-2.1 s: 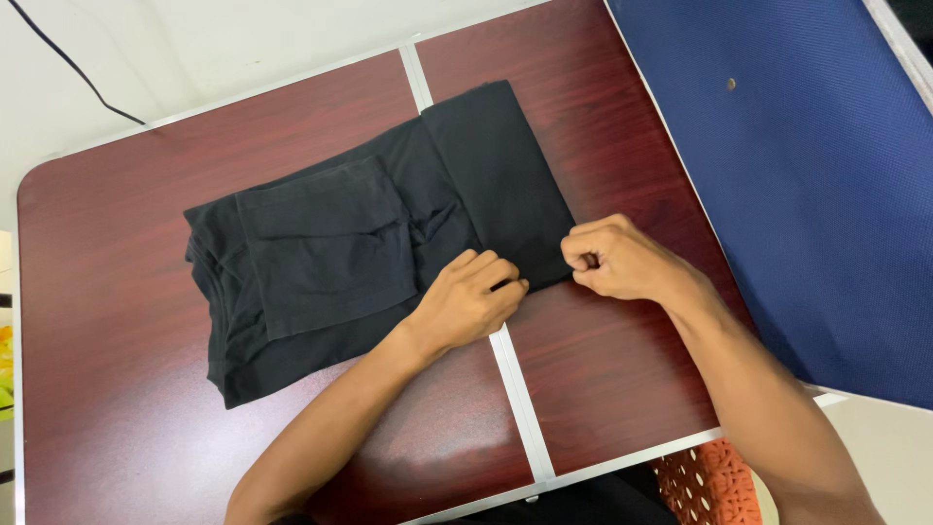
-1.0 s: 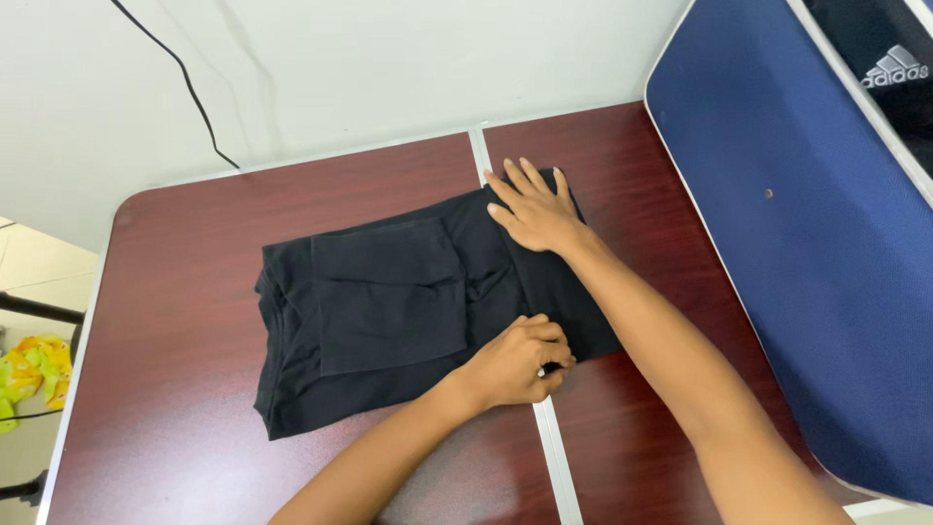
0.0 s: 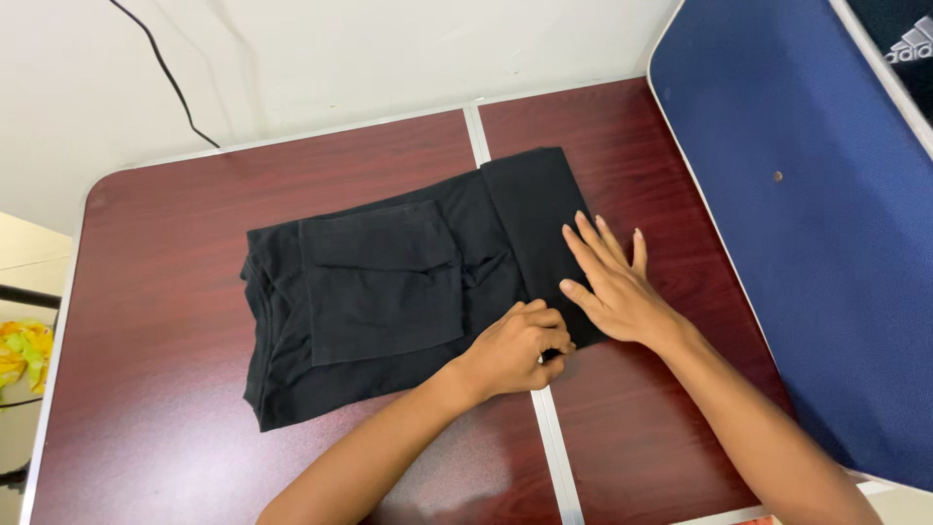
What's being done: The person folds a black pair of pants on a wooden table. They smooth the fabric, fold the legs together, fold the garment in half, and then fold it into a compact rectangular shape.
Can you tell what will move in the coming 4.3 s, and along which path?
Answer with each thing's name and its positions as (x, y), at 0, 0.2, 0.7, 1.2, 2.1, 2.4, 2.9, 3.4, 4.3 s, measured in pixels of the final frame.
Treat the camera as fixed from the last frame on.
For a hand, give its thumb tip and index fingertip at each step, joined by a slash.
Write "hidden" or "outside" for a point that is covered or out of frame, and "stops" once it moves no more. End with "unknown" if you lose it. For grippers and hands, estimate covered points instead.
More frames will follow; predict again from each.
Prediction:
left hand: (558, 363)/(563, 355) (558, 364)/(563, 358) (556, 363)/(563, 355) (556, 359)/(562, 355) (473, 284)/(472, 259) (462, 280)/(459, 271) (468, 255)/(455, 253) (439, 275)/(435, 269) (437, 277)/(434, 248)
right hand: (566, 283)/(571, 229) (592, 258)/(607, 212) (572, 293)/(559, 250) (595, 268)/(605, 236) (520, 274)/(514, 233) (509, 270)/(501, 237) (504, 276)/(487, 260) (481, 301)/(465, 277) (479, 302)/(461, 255)

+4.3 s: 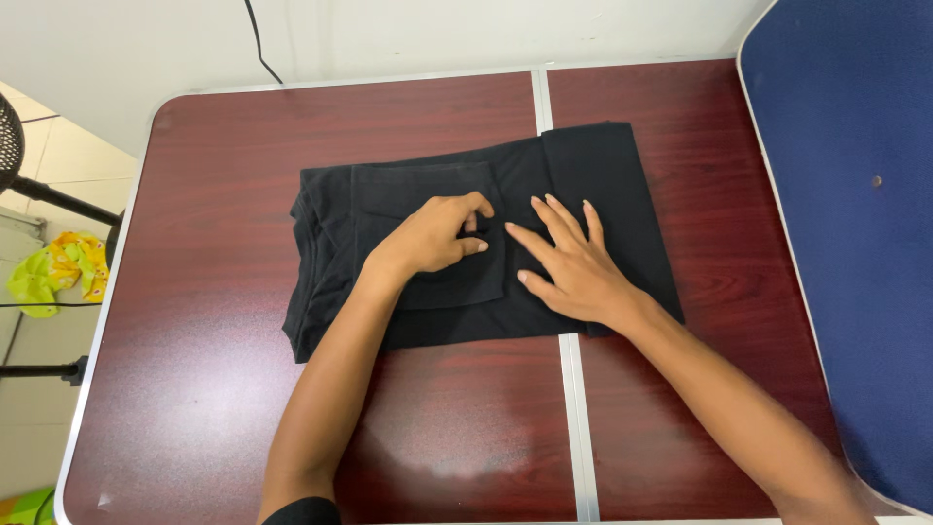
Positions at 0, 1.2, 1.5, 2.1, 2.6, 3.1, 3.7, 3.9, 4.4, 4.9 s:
black garment: (480, 244) (485, 240) (494, 258) (494, 258) (494, 258) (510, 269) (624, 258) (604, 269) (520, 271) (535, 247)
left hand: (483, 247)/(485, 218) (399, 212)/(376, 213) (456, 237)/(442, 197) (503, 285)/(488, 225) (587, 189)/(631, 161) (630, 161)/(658, 162) (653, 98)/(676, 78) (569, 114)/(580, 99) (378, 278)/(381, 267) (434, 308)/(431, 293)
right hand: (522, 279)/(511, 229) (488, 216)/(510, 206) (563, 187)/(565, 163) (600, 239)/(601, 191) (687, 297)/(709, 282) (688, 326)/(706, 330) (807, 272)/(831, 259) (763, 286)/(771, 282) (551, 375)/(546, 362) (634, 267)/(625, 250)

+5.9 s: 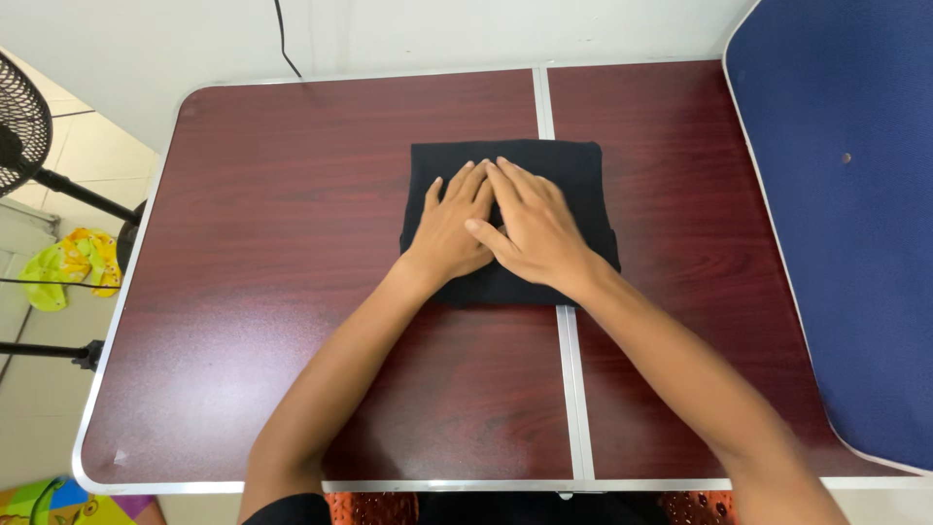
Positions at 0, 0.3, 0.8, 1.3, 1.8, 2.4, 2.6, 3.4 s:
left hand: (508, 226)/(494, 172) (506, 227)/(492, 178) (522, 265)/(495, 210) (508, 275)/(473, 215) (500, 274)/(466, 214) (472, 255)/(454, 208) (446, 240)/(405, 194) (449, 262)/(428, 237)
right hand: (472, 223)/(493, 164) (510, 224)/(526, 174) (569, 258)/(597, 211) (533, 281)/(551, 218) (540, 278)/(566, 214) (552, 263)/(574, 207) (567, 232)/(605, 180) (593, 254)/(622, 230)

